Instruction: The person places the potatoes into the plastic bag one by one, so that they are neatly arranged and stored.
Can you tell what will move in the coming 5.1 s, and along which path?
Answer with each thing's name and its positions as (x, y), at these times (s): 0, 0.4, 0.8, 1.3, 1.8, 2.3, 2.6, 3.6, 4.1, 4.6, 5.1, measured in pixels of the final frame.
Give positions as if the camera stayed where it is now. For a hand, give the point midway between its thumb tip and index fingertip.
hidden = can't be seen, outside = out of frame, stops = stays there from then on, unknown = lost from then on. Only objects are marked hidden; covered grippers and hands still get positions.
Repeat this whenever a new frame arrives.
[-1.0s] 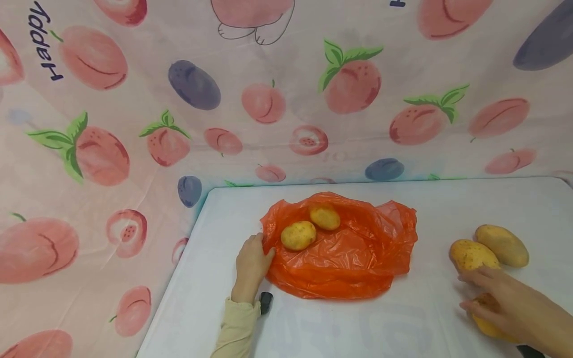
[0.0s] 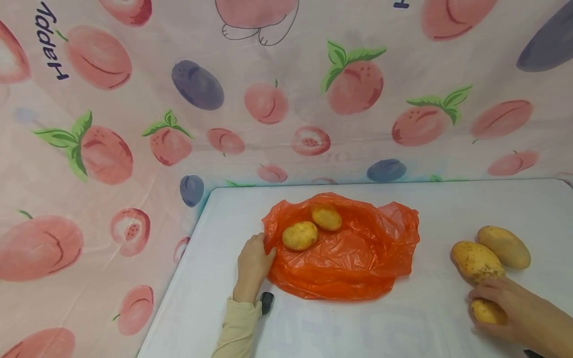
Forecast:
smooth yellow potato: (493, 315) (492, 315) (478, 303) (460, 289) (448, 277) (439, 268) (430, 263) (397, 247) (383, 241) (371, 237) (364, 236)
right hand: (469, 316) (467, 311) (454, 297) (439, 285) (427, 273) (417, 266) (409, 260) (379, 245) (366, 239) (356, 234) (350, 232)

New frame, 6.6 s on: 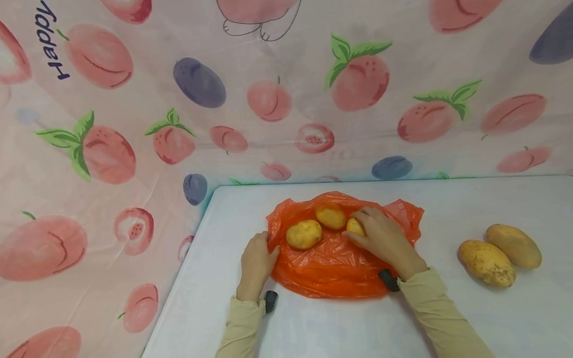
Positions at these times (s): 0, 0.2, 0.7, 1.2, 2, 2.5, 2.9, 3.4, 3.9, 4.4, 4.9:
right hand: (350, 228) (348, 227) (348, 227) (351, 227) (370, 230) (383, 231) (396, 234) (417, 235) (432, 238) (443, 248) (448, 255)

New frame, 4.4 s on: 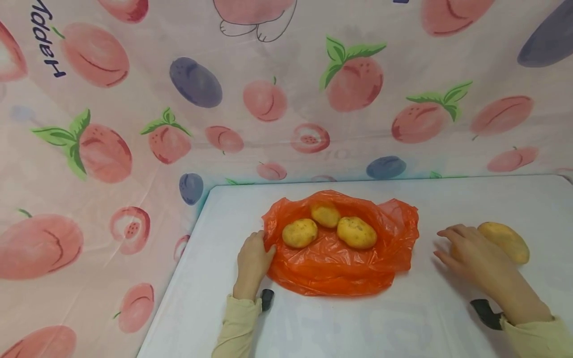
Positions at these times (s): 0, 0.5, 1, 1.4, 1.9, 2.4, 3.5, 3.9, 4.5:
speckled yellow potato: (476, 260) (476, 260) (476, 260) (477, 261) (474, 260) (463, 251) (431, 230) (419, 228) (392, 227)
right hand: (436, 246) (440, 253) (448, 256) (451, 258) (446, 255) (436, 246) (409, 224) (398, 222) (373, 224)

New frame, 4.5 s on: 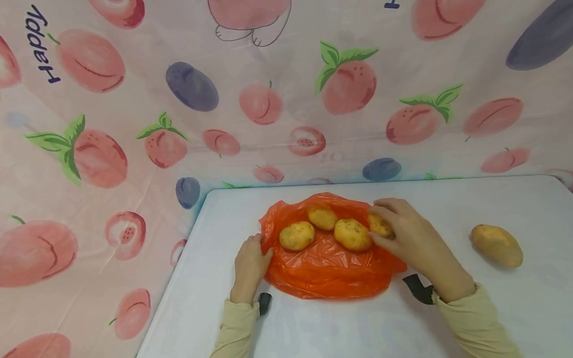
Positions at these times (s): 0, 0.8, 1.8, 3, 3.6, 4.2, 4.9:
speckled yellow potato: (388, 228) (351, 233) (327, 236) (323, 240) (324, 242) stops
right hand: (370, 225) (337, 230) (314, 232) (311, 236) (313, 239) (323, 236) (341, 237)

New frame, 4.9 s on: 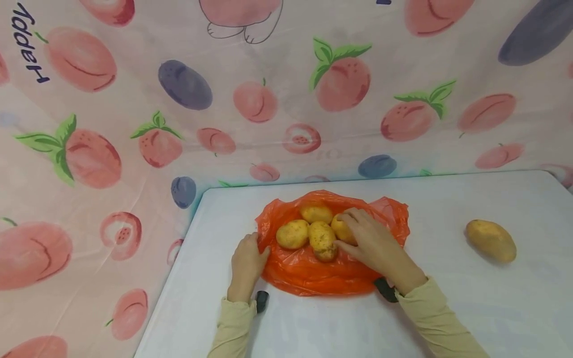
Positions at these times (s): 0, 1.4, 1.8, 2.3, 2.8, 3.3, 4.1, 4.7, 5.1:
right hand: (337, 234) (384, 223) (397, 222) (413, 222) (427, 224) (444, 224) (460, 232) (472, 229) (472, 230)

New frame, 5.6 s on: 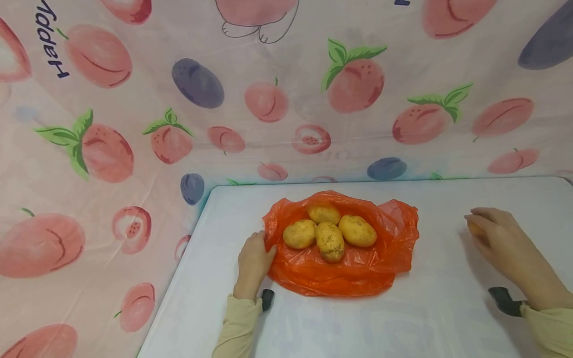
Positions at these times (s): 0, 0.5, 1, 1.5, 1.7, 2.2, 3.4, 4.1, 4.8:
long brownish potato: (492, 235) (471, 224) (458, 221) (439, 218) (430, 218) (408, 219) (369, 239) (363, 250) (360, 259)
right hand: (471, 228) (451, 222) (438, 218) (420, 216) (411, 215) (390, 216) (352, 240) (348, 253) (347, 261)

